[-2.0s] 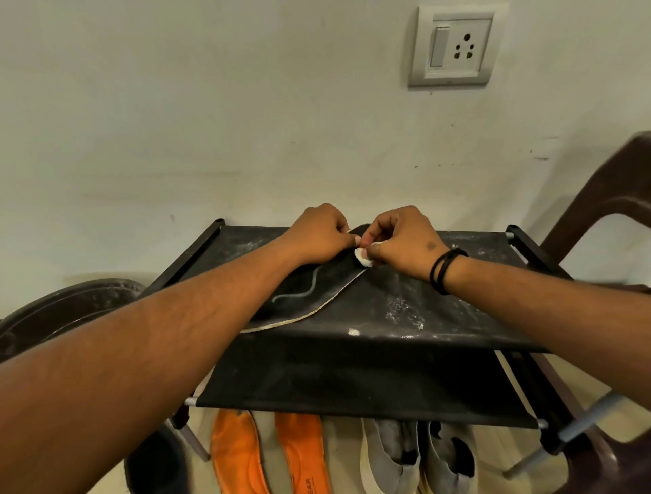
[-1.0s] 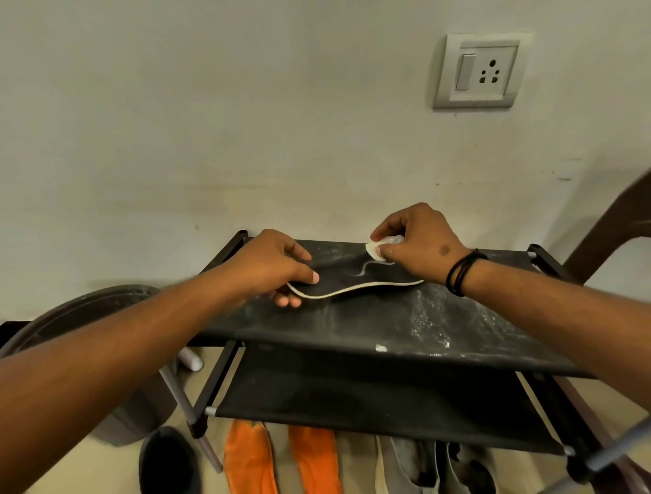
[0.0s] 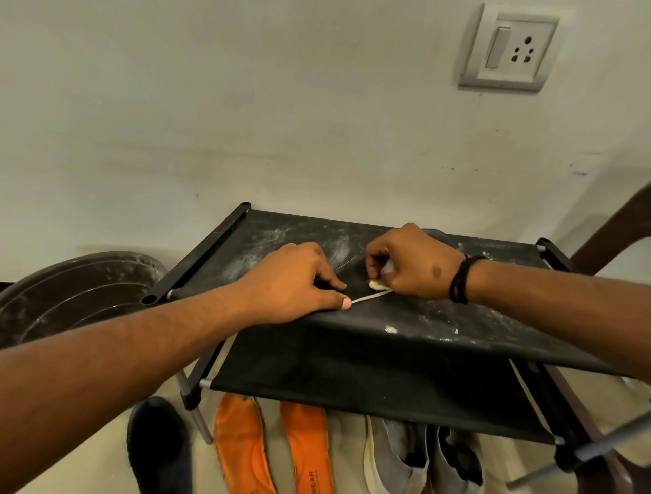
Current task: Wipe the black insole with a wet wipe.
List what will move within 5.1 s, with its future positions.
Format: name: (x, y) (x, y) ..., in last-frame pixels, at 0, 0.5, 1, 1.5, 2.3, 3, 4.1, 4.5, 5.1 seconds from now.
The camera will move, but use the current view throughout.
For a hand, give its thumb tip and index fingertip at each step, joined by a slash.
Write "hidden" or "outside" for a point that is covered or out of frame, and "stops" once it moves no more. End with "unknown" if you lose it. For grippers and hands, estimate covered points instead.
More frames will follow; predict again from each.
crumpled white wet wipe: (378, 283) (379, 280) (374, 286) (385, 286) (366, 297) (385, 281) (373, 297) (379, 296) (369, 294)
right hand: (378, 280)/(373, 279) (382, 273)/(373, 275) (371, 283)/(369, 284) (380, 282)/(382, 286) (369, 289)/(373, 294) (383, 274)/(389, 277) (363, 284)/(364, 288) (371, 290)/(370, 295) (361, 284)/(360, 292)

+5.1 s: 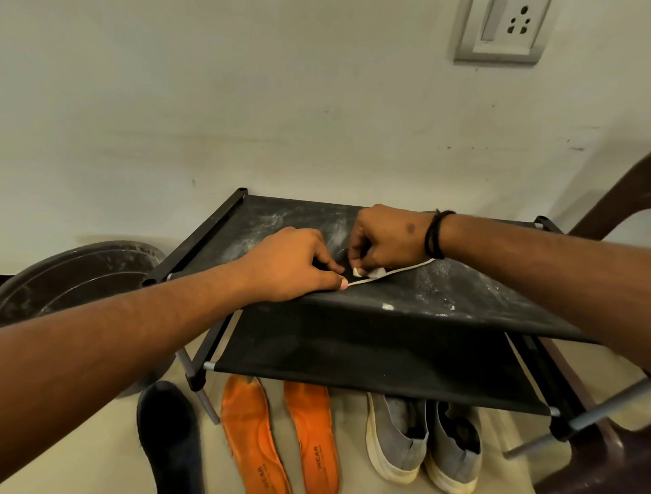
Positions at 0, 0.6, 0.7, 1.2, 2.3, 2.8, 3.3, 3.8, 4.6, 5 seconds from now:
black insole with white edge: (346, 262) (348, 261) (351, 265) (352, 262) (356, 262) (355, 262) (354, 263) (375, 248) (380, 265) (381, 269)
crumpled white wet wipe: (367, 273) (372, 273) (358, 257) (376, 273) (384, 273) (376, 262) (363, 255) (411, 228) (392, 270) (404, 264)
left hand: (348, 281)/(347, 274) (347, 280)/(347, 274) (346, 279)/(346, 272) (347, 280)/(347, 272) (348, 281)/(348, 273) (348, 280)/(346, 273) (349, 280)/(347, 273) (356, 269)/(346, 262) (368, 277)/(362, 276) (344, 266)/(363, 276)
right hand: (359, 264)/(358, 272) (363, 263)/(366, 270) (359, 252)/(366, 259) (366, 262)/(367, 266) (374, 272)/(376, 274) (369, 258)/(371, 262) (363, 248)/(367, 251) (401, 220)/(405, 224) (384, 268)/(391, 276) (398, 262)/(406, 269)

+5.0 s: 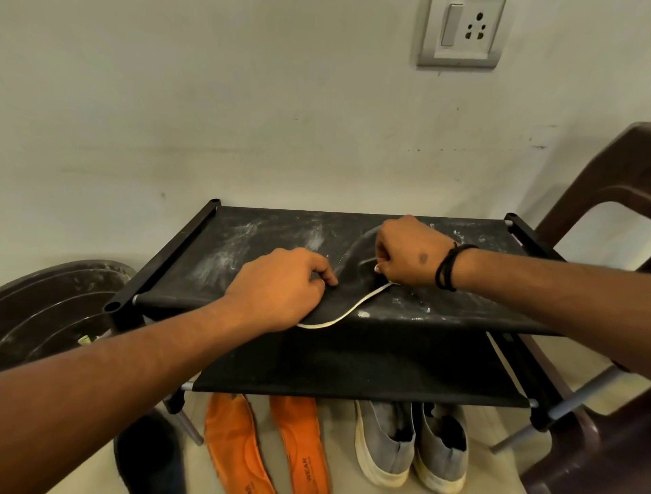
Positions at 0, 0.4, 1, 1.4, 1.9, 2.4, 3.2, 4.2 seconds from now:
black insole with white edge: (356, 275) (358, 272) (338, 284) (338, 288) (344, 253) (341, 259) stops
crumpled white wet wipe: (379, 269) (389, 273) (368, 302) (366, 297) (374, 246) (358, 257) (346, 262) (365, 282)
left hand: (320, 274)/(339, 283) (320, 272)/(340, 282) (315, 274)/(337, 282) (319, 277)/(333, 286) (327, 266)/(328, 267) (350, 285)/(331, 275) (347, 284)/(317, 278) (345, 286)/(318, 278)
right hand: (374, 267)/(382, 274) (374, 265)/(382, 269) (354, 284)/(361, 287) (345, 284)/(353, 286) (367, 237)/(372, 243) (350, 254)/(354, 263) (340, 261)/(345, 268) (350, 267)/(354, 274)

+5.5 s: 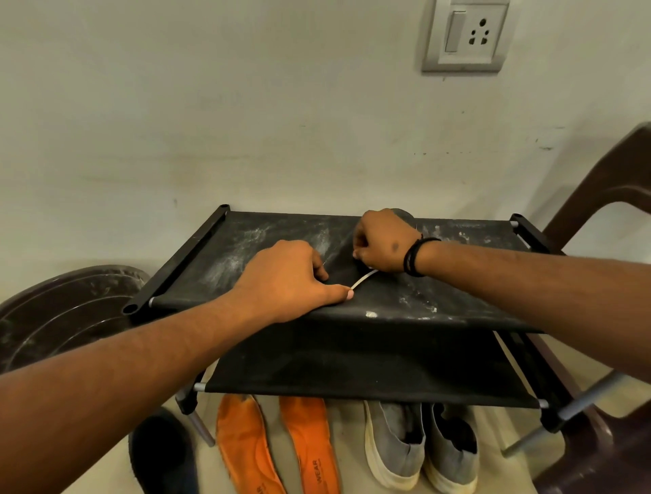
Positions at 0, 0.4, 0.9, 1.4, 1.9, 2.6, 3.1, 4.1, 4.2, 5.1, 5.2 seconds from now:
black insole with white edge: (344, 266) (344, 265) (336, 267) (337, 272) (345, 254) (355, 260) (345, 258) (352, 255) (348, 262) (355, 283) (343, 259)
crumpled white wet wipe: (356, 256) (358, 253) (367, 245) (376, 237) (386, 229) (373, 262) (369, 253) (361, 236) (350, 250) (355, 243) (356, 242)
left hand: (354, 288)/(327, 281) (354, 287)/(328, 281) (354, 288)/(326, 285) (355, 287)/(326, 287) (334, 270)/(326, 255) (346, 279)/(358, 265) (345, 279)/(357, 267) (344, 274)/(350, 264) (343, 277)/(349, 266) (342, 278)/(345, 278) (344, 276)/(348, 272)
right hand: (359, 250)/(361, 256) (359, 244)/(360, 247) (348, 261)/(350, 266) (340, 258)/(345, 263) (377, 217)/(380, 221) (373, 254)/(367, 260) (367, 250)/(359, 256) (362, 235)/(358, 236) (354, 242)/(348, 245) (335, 250)/(330, 253) (346, 241)/(341, 243)

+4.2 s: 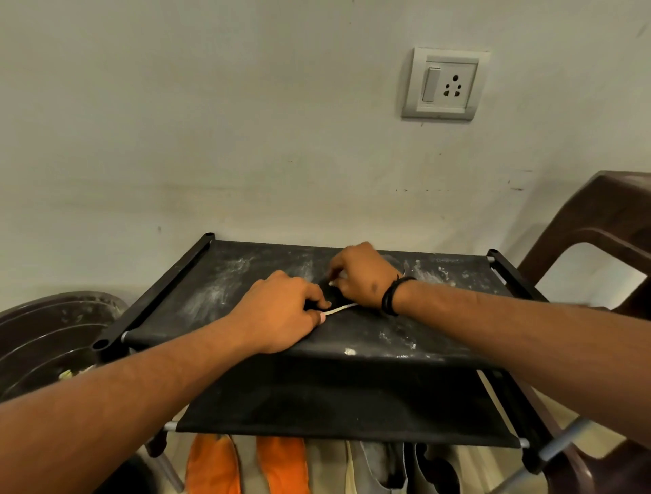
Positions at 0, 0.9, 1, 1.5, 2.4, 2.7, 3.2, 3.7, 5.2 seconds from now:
black insole with white edge: (330, 295) (337, 317) (325, 292) (330, 288) (360, 281) (353, 282) stops
crumpled white wet wipe: (333, 283) (338, 276) (339, 275) (342, 271) (394, 265) (372, 285) (390, 266) (391, 261) (379, 264)
left hand: (324, 311)/(331, 300) (323, 312)/(326, 312) (325, 310)/(329, 306) (327, 309)/(328, 307) (363, 297)/(354, 280) (355, 301)/(352, 292) (353, 301)/(352, 291) (353, 301)/(352, 292) (354, 308)/(344, 310)
right hand: (337, 275)/(331, 278) (318, 282)/(312, 286) (329, 273)/(324, 275) (352, 267)/(347, 268) (391, 260)/(391, 260) (371, 280)/(370, 281) (396, 264)/(394, 262) (394, 260)/(394, 255) (387, 261)/(387, 260)

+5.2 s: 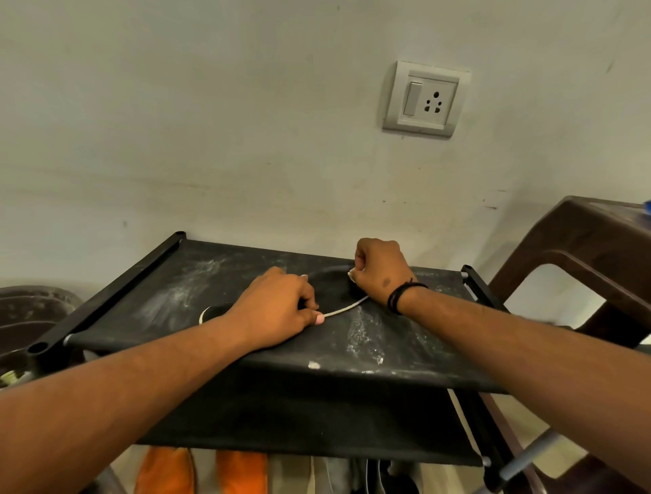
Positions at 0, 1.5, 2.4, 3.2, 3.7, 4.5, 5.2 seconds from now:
black insole with white edge: (323, 292) (320, 291) (311, 296) (299, 295) (279, 316) (294, 296) (194, 228)
crumpled white wet wipe: (352, 274) (354, 274) (314, 278) (355, 271) (276, 293) (339, 269) (236, 236)
left hand: (323, 317)/(313, 320) (322, 313)/(306, 318) (316, 313)/(300, 325) (286, 312)/(296, 294) (289, 316)/(281, 266) (294, 302)/(280, 282) (163, 202)/(168, 226)
right hand: (361, 271)/(360, 271) (360, 271)/(357, 271) (320, 272)/(316, 270) (365, 266)/(361, 268) (290, 285)/(290, 289) (331, 266)/(330, 252) (222, 220)/(220, 222)

